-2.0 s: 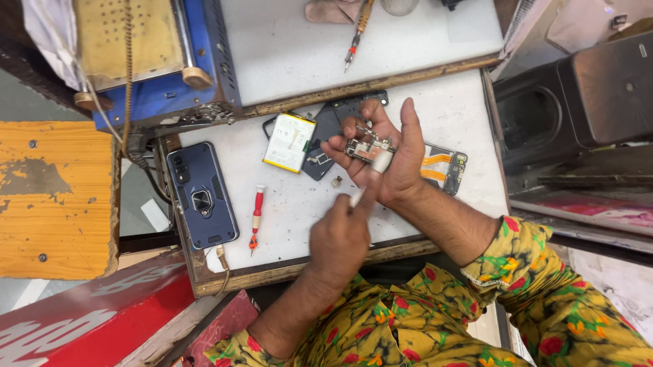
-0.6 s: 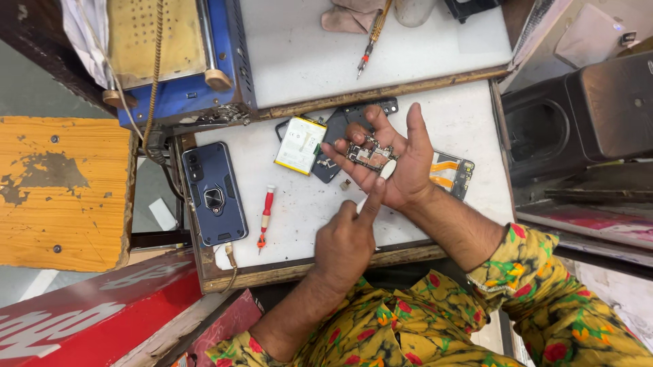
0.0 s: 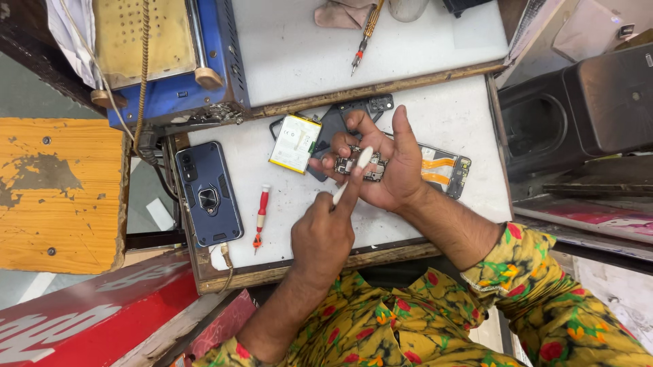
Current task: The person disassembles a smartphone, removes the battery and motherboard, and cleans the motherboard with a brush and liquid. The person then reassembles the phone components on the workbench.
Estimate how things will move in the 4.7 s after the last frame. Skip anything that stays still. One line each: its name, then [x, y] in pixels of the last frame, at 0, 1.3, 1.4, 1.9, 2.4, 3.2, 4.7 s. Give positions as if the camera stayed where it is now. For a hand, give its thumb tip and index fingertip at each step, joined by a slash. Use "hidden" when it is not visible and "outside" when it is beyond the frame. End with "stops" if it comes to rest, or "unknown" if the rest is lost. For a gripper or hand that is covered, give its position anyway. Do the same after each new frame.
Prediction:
phone motherboard: [361, 164] [363, 159] [364, 161] [366, 161] [368, 163] [368, 153] [373, 148]
white toothbrush: [350, 180] [369, 188] [350, 175] [349, 172] [347, 177] [365, 190] [300, 175]
left hand: [338, 209]/[357, 171] [358, 211]/[370, 175] [348, 206]/[361, 171] [339, 200]/[348, 162] [336, 203]/[343, 165] [345, 206]/[356, 171] [296, 199]/[293, 174]
right hand: [403, 106]/[353, 129] [412, 104]/[356, 124] [413, 105]/[354, 121] [410, 108]/[351, 110] [412, 106]/[355, 109] [417, 100]/[366, 98] [404, 105]/[375, 95]

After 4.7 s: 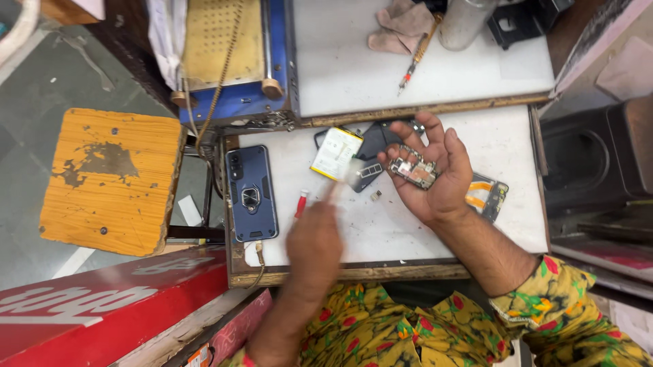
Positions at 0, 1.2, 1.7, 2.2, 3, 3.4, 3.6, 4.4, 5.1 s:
white toothbrush: [340, 187] [188, 218] [168, 211] [190, 206] [200, 202] [221, 200] [242, 190] [400, 205] [296, 199]
smartphone in blue ring case: [251, 193] [223, 214] [203, 217] [224, 209] [237, 202] [252, 194] [262, 188] [283, 168] [283, 168]
left hand: [333, 209]/[333, 185] [224, 240]/[207, 203] [194, 245]/[196, 191] [211, 229]/[216, 189] [222, 218]/[219, 186] [263, 212]/[223, 191] [267, 205]/[233, 186] [383, 216]/[405, 191] [316, 222]/[295, 190]
right hand: [449, 130]/[420, 119] [442, 137]/[415, 122] [442, 134]/[415, 121] [444, 134]/[416, 126] [442, 136]/[414, 130] [450, 132]/[417, 130] [456, 128]/[417, 126] [464, 127]/[425, 130] [464, 126]/[422, 125]

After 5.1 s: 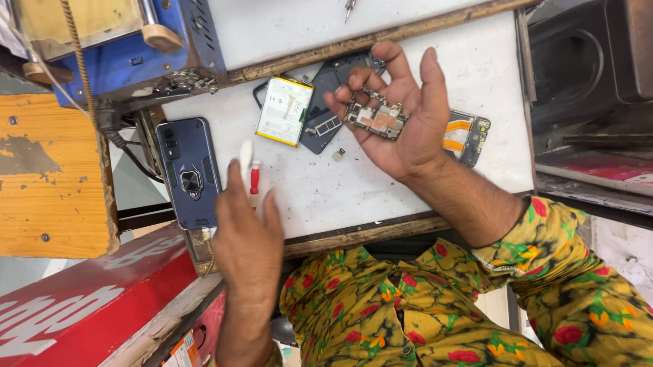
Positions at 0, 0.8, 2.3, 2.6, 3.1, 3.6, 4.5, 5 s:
white toothbrush: [243, 173] [290, 99] outside outside outside [262, 178] [341, 121] [340, 127]
small red screwdriver: [254, 192] [231, 162] stops
left hand: [273, 194]/[237, 163] [291, 133]/[278, 81] outside outside outside [272, 166]/[279, 166] [354, 152]/[366, 123] [347, 141]/[359, 101]
right hand: [432, 51]/[378, 57] [415, 52]/[363, 61] [404, 50]/[356, 68] [406, 46]/[358, 63] [411, 43]/[363, 60] [421, 42]/[369, 58] [435, 49]/[389, 76] [424, 49]/[384, 72]

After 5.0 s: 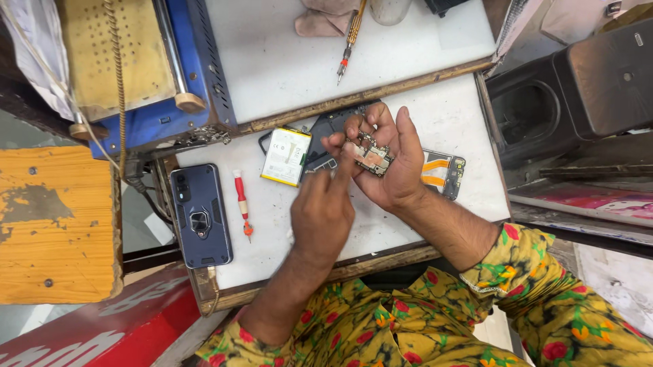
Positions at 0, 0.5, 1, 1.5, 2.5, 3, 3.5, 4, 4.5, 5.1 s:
phone motherboard: [372, 156] [355, 156] [376, 145] [379, 147] [372, 153] [372, 158] [369, 161] [370, 161] [364, 165] [356, 173]
white toothbrush: [339, 169] [336, 175] [342, 178] [366, 189] [360, 169] [354, 171] [354, 175] [357, 170] [354, 170] [357, 186]
left hand: [345, 181]/[354, 148] [357, 175]/[361, 169] [344, 192]/[338, 167] [349, 204]/[367, 174] [353, 203]/[366, 167] [347, 203]/[359, 165] [346, 206]/[357, 166] [350, 207]/[359, 168] stops
right hand: [404, 106]/[373, 124] [386, 129]/[367, 122] [388, 101]/[366, 126] [388, 116]/[377, 118] [399, 109]/[361, 126] [399, 110]/[346, 124] [393, 115]/[339, 124] [396, 114]/[339, 119] [396, 119]/[336, 122] [389, 128]/[326, 132]

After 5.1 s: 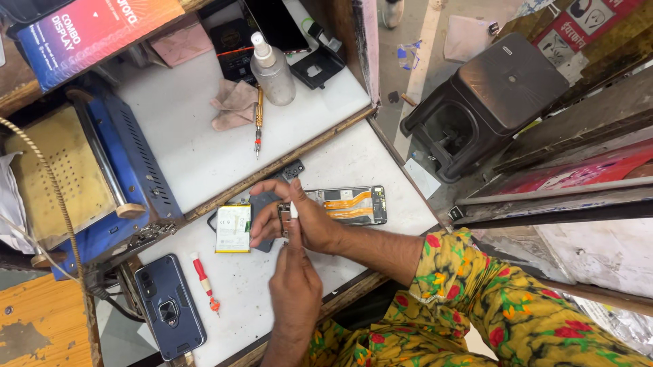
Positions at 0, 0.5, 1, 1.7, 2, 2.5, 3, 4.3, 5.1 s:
phone motherboard: [287, 220] [292, 222] [291, 217] [469, 137] [500, 132] [465, 102] [464, 75] hidden [280, 223]
white toothbrush: [293, 230] [285, 230] [281, 235] [252, 276] [246, 283] [243, 279] [242, 275] [256, 272] [284, 235]
left hand: [296, 250]/[287, 219] [294, 254]/[284, 222] [289, 258]/[278, 230] [258, 284]/[242, 262] [251, 285]/[236, 266] [248, 280]/[233, 259] [249, 271]/[232, 252] [265, 286]/[241, 260] [288, 258]/[275, 226]
right hand: [298, 176]/[254, 194] [297, 177]/[253, 194] [299, 173]/[258, 186] [457, 115]/[456, 115] [480, 103]/[486, 103] [443, 80]/[457, 71] [444, 60]/[455, 66] [261, 209]/[237, 221] [288, 179]/[243, 199]

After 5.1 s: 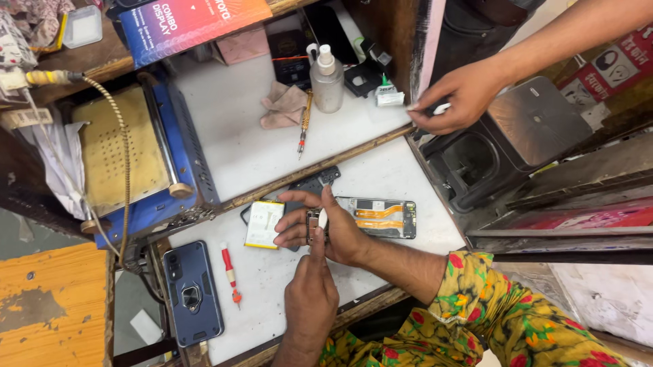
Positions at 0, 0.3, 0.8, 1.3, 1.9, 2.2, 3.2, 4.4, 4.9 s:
phone motherboard: [316, 226] [316, 225] [319, 229] [318, 225] [321, 222] [322, 222] [327, 209] [328, 206] [323, 215]
white toothbrush: [319, 239] [317, 237] [310, 234] [306, 229] [328, 235] [304, 227] [325, 239] [325, 239] [320, 227]
left hand: [319, 261]/[313, 227] [319, 263]/[312, 227] [314, 255]/[307, 224] [318, 258]/[310, 222] [324, 259]/[320, 225] [318, 255]/[309, 220] [329, 263]/[328, 232] [326, 262]/[326, 227] [324, 257]/[323, 225]
right hand: [330, 185]/[283, 198] [333, 184]/[284, 192] [335, 187]/[286, 189] [336, 183]/[289, 186] [342, 181]/[293, 183] [343, 180]/[294, 181] [345, 162]/[320, 195] [347, 161]/[326, 195] [347, 167]/[320, 199]

